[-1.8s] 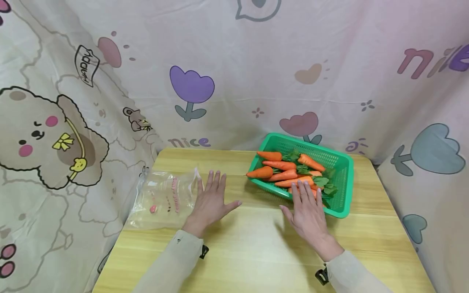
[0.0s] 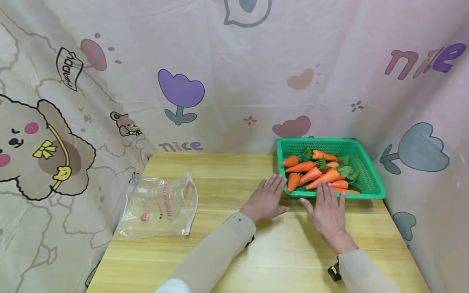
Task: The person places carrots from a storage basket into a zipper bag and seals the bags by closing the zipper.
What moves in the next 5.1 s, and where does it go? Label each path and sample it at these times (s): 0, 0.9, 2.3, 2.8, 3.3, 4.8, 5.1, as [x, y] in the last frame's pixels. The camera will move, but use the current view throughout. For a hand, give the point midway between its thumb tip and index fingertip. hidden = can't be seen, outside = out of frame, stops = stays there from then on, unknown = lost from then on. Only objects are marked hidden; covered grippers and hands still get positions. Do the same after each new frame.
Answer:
clear zipper bag: [158, 207] [158, 207] [158, 205] [175, 201] [196, 197] [194, 205] [194, 205]
right hand: [308, 192] [311, 188] [302, 187] [301, 187] [301, 187] [264, 181] [260, 185]

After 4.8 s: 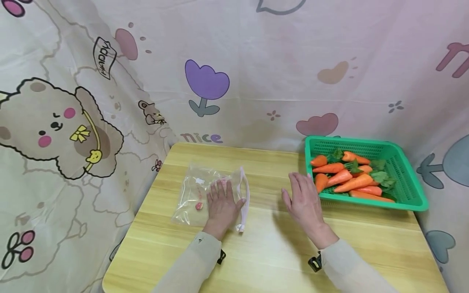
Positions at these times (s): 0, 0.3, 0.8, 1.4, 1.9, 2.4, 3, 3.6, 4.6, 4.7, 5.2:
clear zipper bag: [212, 198] [212, 198] [212, 198] [212, 198] [210, 198] [219, 198] [232, 198] [240, 196] stops
left hand: [231, 191] [231, 191] [235, 190] [234, 194] [230, 194] [238, 193] [247, 193] [233, 186] [245, 188] [246, 188] [248, 191]
right hand: [284, 182] [279, 185] [275, 189] [266, 195] [265, 199] [264, 203] [267, 207] [276, 205] stops

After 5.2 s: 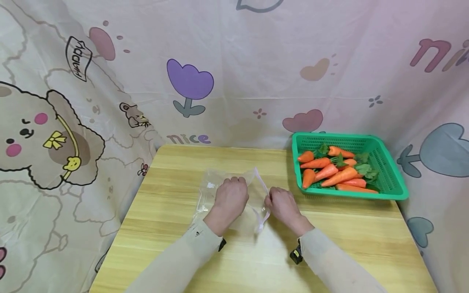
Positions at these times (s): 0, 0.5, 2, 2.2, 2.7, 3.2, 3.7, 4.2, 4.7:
right hand: [266, 202] [266, 202] [265, 200] [264, 197] [285, 190] [326, 175] [343, 173] [346, 174] [350, 173]

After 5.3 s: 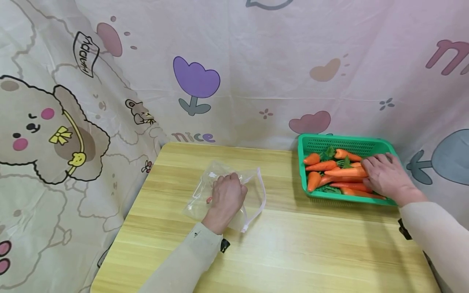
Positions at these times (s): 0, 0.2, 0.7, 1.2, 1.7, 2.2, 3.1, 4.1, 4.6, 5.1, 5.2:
clear zipper bag: [225, 197] [225, 197] [225, 197] [225, 196] [225, 195] [225, 194] [231, 193] stops
orange carrot with green leaves: [347, 172] [344, 170] [339, 166] [336, 162] [321, 160] [294, 171] [268, 186] [247, 192] [231, 188] stops
left hand: [233, 189] [233, 189] [232, 189] [232, 188] [232, 187] [233, 185] [238, 184] [244, 182] stops
right hand: [363, 174] [358, 173] [355, 172] [351, 167] [334, 163] [308, 170] [280, 184] [262, 193] [263, 190] [276, 182] [279, 181]

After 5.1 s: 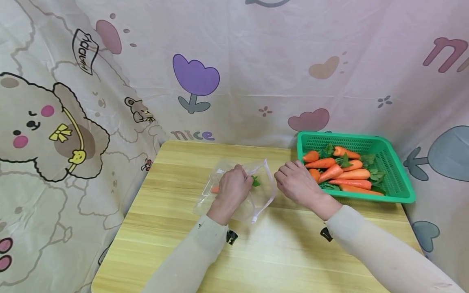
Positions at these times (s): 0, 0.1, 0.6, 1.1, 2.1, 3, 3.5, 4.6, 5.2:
reddish-orange carrot with green leaves: [331, 173] [331, 173] [331, 173] [331, 173] [331, 173] [331, 173] [333, 174] [348, 172] [351, 170]
right hand: [275, 179] [279, 178] [304, 175] [324, 174] [337, 168] [330, 176] [328, 174] [358, 174] [361, 172]

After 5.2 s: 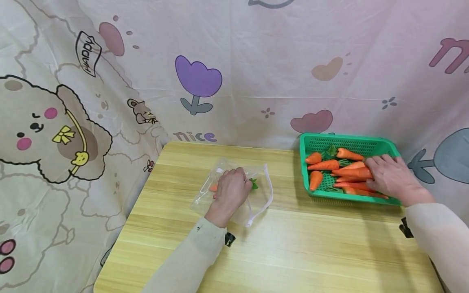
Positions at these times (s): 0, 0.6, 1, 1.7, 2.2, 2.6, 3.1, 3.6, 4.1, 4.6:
reddish-orange carrot with green leaves: [355, 173] [356, 162] [345, 158] [311, 168] [288, 182] [275, 191] [265, 197] [253, 193] [248, 194] [246, 192]
right hand: [365, 174] [369, 168] [357, 163] [327, 171] [301, 183] [283, 191] [275, 196] [273, 197] [270, 199] [270, 201]

